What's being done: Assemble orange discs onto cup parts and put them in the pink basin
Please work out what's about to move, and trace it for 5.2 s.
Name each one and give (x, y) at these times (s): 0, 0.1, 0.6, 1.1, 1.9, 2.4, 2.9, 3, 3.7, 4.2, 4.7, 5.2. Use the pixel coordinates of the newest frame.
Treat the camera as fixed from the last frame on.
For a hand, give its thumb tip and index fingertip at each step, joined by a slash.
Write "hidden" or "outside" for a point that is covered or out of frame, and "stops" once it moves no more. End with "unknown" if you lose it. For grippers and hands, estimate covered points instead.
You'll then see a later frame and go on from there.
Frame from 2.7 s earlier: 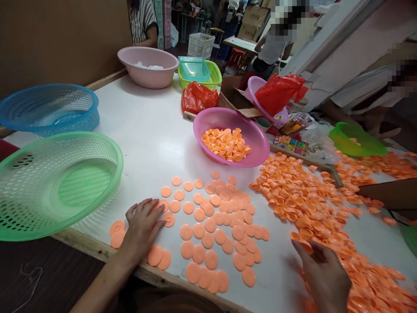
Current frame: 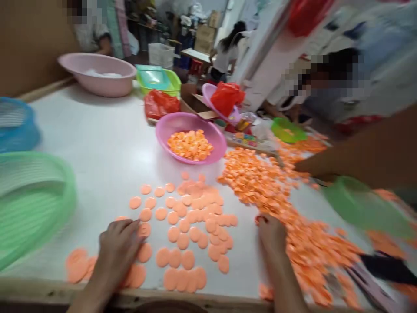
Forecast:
orange cup part: (260, 220) (243, 217) (139, 234) (136, 226) hidden hidden hidden hidden hidden hidden hidden hidden
orange disc: (144, 230) (140, 232) (136, 234) (136, 225) hidden hidden hidden hidden hidden hidden hidden hidden
orange cup part: hidden hidden hidden hidden hidden (260, 238) (248, 227) (246, 227) (178, 223) (151, 229) (146, 232) (141, 227)
orange disc: hidden hidden hidden hidden hidden (143, 234) (143, 232) (135, 236) (145, 234) (147, 230) (141, 233) (141, 225)
left hand: (138, 236)/(140, 225) (135, 233)/(137, 222) (133, 238)/(138, 234) (135, 230)/(136, 237) (106, 247)/(110, 245) (129, 242)/(134, 242) (133, 246)/(143, 239) (129, 248)/(140, 240) (137, 246)/(146, 234) (141, 236)/(150, 229) (140, 237)/(142, 238) (139, 231)/(136, 241)
right hand: (258, 215)/(257, 218) (243, 212)/(243, 214) (144, 230)/(143, 233) (141, 229)/(141, 236) unknown

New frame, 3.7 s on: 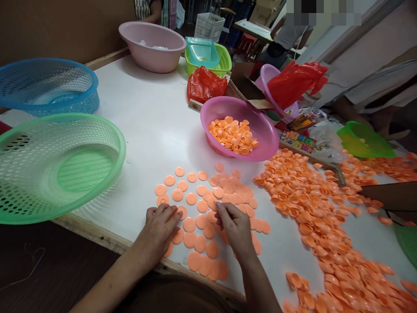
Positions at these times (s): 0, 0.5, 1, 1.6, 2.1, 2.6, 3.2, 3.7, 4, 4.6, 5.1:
orange cup part: (217, 214) (189, 211) (182, 211) (178, 205) hidden hidden hidden hidden hidden hidden hidden
orange disc: (180, 212) (186, 210) (178, 211) (178, 203) hidden hidden hidden hidden hidden hidden hidden
orange cup part: hidden hidden hidden hidden hidden (291, 279) (178, 212) (177, 207) (192, 195) hidden hidden
orange disc: hidden hidden hidden hidden (169, 219) (172, 216) (175, 213) (177, 206) (192, 195) hidden hidden
orange cup part: hidden hidden hidden hidden hidden hidden hidden hidden hidden (296, 291) (211, 221)
orange disc: hidden hidden hidden hidden hidden hidden hidden (162, 199) (162, 199) (174, 207) (172, 206)
left hand: (173, 220)/(182, 212) (180, 214)/(188, 210) (176, 213)/(177, 215) (176, 208)/(173, 216) (169, 219)/(171, 216) unknown
right hand: (219, 203)/(217, 212) (190, 213)/(194, 215) (186, 208)/(188, 213) (183, 209)/(182, 212) (266, 157)/(269, 152) (303, 277)/(299, 276) (183, 210)/(183, 214) (181, 210)/(181, 217) (199, 186)/(202, 188) (288, 275)/(290, 276) (216, 219)/(211, 214)

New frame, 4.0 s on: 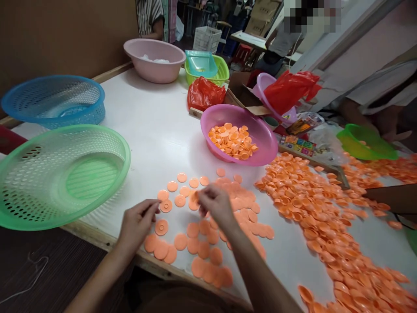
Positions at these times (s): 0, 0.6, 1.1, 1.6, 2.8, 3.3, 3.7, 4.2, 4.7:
orange cup part: hidden (304, 301) (214, 227) (177, 212) hidden hidden hidden hidden hidden
orange disc: (166, 206) (177, 213) (176, 212) (174, 213) hidden hidden hidden hidden hidden
orange cup part: hidden hidden hidden hidden hidden (320, 296) (296, 284) (207, 217) (177, 216)
orange disc: (162, 227) (162, 227) (162, 227) (162, 227) (162, 227) (177, 220) (176, 218) (175, 216) (170, 215)
left hand: (162, 205)/(165, 205) (173, 214)/(177, 211) (173, 216)/(175, 209) (172, 213)/(178, 212) (158, 212)/(163, 214) (174, 221)/(176, 213) unknown
right hand: (201, 192)/(204, 194) (295, 283)/(297, 284) (218, 224)/(214, 219) (182, 211)/(182, 214) (289, 259)/(294, 261) (314, 288)/(315, 290) (299, 288)/(301, 285) (207, 221)/(207, 212) (182, 214)/(178, 216)

